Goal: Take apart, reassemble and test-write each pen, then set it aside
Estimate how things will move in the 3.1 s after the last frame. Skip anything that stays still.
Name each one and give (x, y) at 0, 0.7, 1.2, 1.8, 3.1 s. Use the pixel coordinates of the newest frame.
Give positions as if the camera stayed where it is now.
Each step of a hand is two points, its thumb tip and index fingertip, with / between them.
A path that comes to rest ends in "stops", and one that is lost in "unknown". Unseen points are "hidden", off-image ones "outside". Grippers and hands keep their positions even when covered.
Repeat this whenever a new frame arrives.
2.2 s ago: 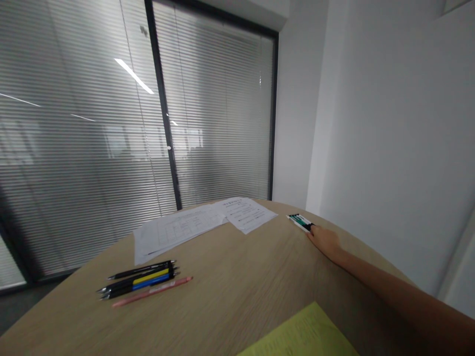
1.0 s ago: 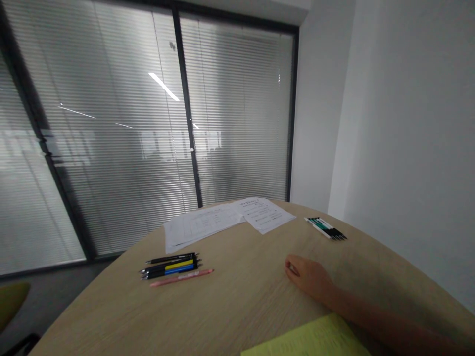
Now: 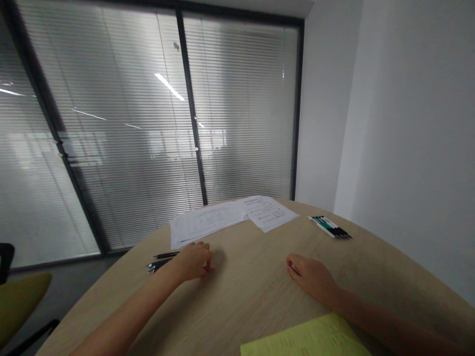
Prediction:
pink pen barrel: hidden (215, 271) (218, 270) (220, 273) (321, 283)
left hand: (211, 268)/(206, 272) (232, 256)/(229, 262) (226, 225)/(215, 254) (221, 224)/(210, 247) unknown
right hand: (292, 267)/(291, 270) (291, 267)/(291, 270) (291, 267)/(292, 271) (292, 267)/(292, 270) (278, 299)/(288, 294)

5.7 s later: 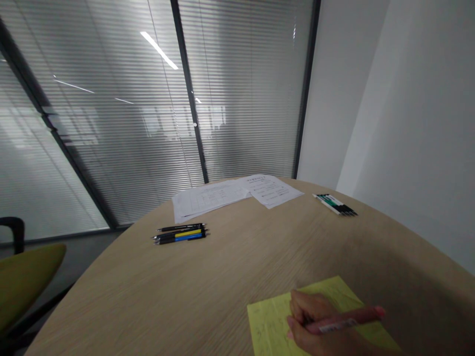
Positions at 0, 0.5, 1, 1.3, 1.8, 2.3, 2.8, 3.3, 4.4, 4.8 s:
pink pen barrel: (340, 322) (349, 312) (314, 281) (272, 244) (266, 237) (265, 236) (269, 226) stops
right hand: (287, 327)/(305, 328) (287, 302)/(293, 309) (295, 239)/(287, 241) (290, 227)/(288, 232) (286, 226)/(287, 240) (285, 227)/(291, 238) (293, 221)/(293, 230) stops

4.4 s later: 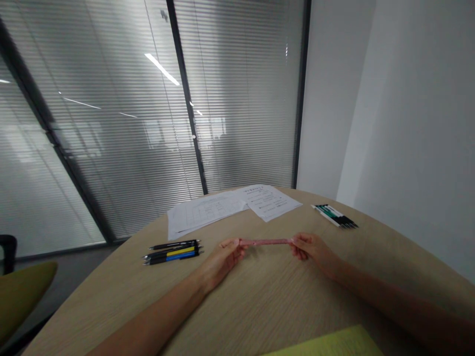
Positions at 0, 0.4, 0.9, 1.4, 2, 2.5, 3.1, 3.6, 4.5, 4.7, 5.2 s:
right hand: (290, 239)/(292, 252) (291, 237)/(294, 249) (292, 236)/(295, 248) (291, 240)/(291, 246) stops

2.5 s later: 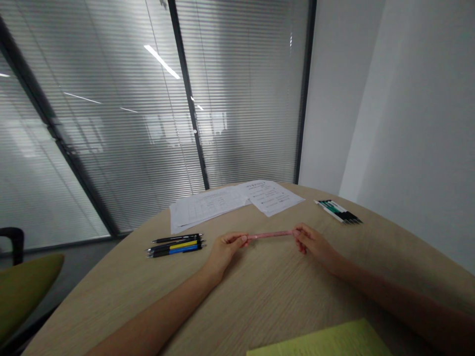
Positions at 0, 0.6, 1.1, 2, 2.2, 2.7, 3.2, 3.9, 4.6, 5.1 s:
pink pen barrel: (269, 235) (268, 235) (268, 236) (267, 234) (267, 235) (267, 234) (260, 231) (247, 227) (259, 237) (278, 258)
small pink pen tip cone: hidden hidden hidden hidden hidden hidden (296, 229) (306, 220) (301, 235) (299, 231)
left hand: (250, 238)/(250, 237) (249, 238)/(249, 236) (250, 238)/(249, 236) (247, 236)/(247, 235) (248, 236)/(248, 235) (247, 235)/(247, 234) (240, 230)/(242, 232) (233, 227)/(234, 230) (239, 232)/(240, 236) (252, 258)/(259, 260)
right hand: (292, 233)/(294, 239) (291, 233)/(293, 237) (294, 233)/(294, 242) (295, 233)/(293, 241) (294, 233)/(295, 242) (294, 231)/(294, 241) (293, 230)/(294, 232) (304, 221)/(307, 224) (299, 234)/(300, 236) (299, 231)/(299, 234)

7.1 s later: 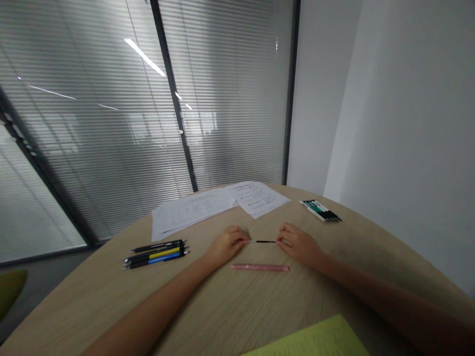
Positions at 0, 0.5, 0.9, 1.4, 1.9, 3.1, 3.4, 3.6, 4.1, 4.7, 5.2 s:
pink pen barrel: (260, 267) (260, 267) (260, 267) (260, 267) (260, 267) (227, 258) (230, 260) (229, 259) stops
thin ink refill: (260, 241) (250, 230) (250, 233) (253, 235) (261, 238) (261, 238) (261, 238) (261, 238) (261, 238) (261, 238) (256, 236)
small pink pen tip cone: (281, 234) (283, 232) hidden hidden hidden (283, 234) (281, 238) (281, 241) (272, 240) (270, 247) (270, 247)
left hand: (245, 242)/(247, 245) (237, 235)/(238, 239) (242, 240)/(240, 244) (247, 242)/(250, 242) (257, 260)/(247, 259) (214, 270)/(216, 271) stops
right hand: (280, 241)/(279, 244) (286, 232)/(286, 236) (272, 236)/(273, 237) (294, 250)/(290, 253) (287, 229)/(288, 234) (286, 250)/(284, 253) (293, 244)/(289, 239) (284, 240)/(286, 240) (275, 240)/(278, 239) (281, 236)/(277, 236) (268, 232)/(267, 235)

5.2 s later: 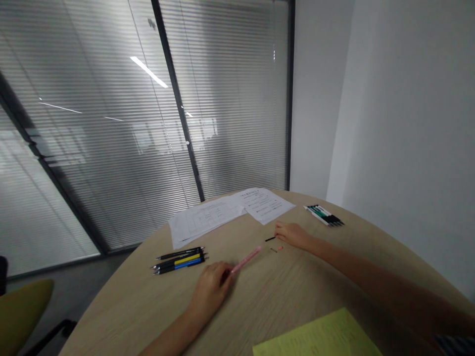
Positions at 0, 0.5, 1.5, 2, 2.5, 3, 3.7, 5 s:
pink pen barrel: (243, 261) (244, 262) (248, 264) (239, 250) (239, 250) (242, 251) (255, 272) (251, 264)
thin ink refill: (268, 240) (286, 239) (279, 252) (260, 232) (258, 230) (262, 234) (284, 264) (272, 250)
small pink pen tip cone: (281, 249) (281, 249) (286, 248) (288, 248) (269, 231) stops
left hand: (232, 274)/(234, 275) (232, 272)/(233, 273) (234, 273)/(236, 274) (227, 263)/(229, 265) (227, 263)/(228, 266) (228, 265)/(230, 267) (236, 279)/(239, 278) (238, 274)/(239, 276)
right hand: (278, 236)/(276, 239) (300, 244)/(298, 246) (314, 282)/(305, 276) (289, 250)/(287, 252) (268, 233)/(268, 234) (286, 233)/(287, 240) (301, 264)/(299, 265) (279, 249)/(277, 251)

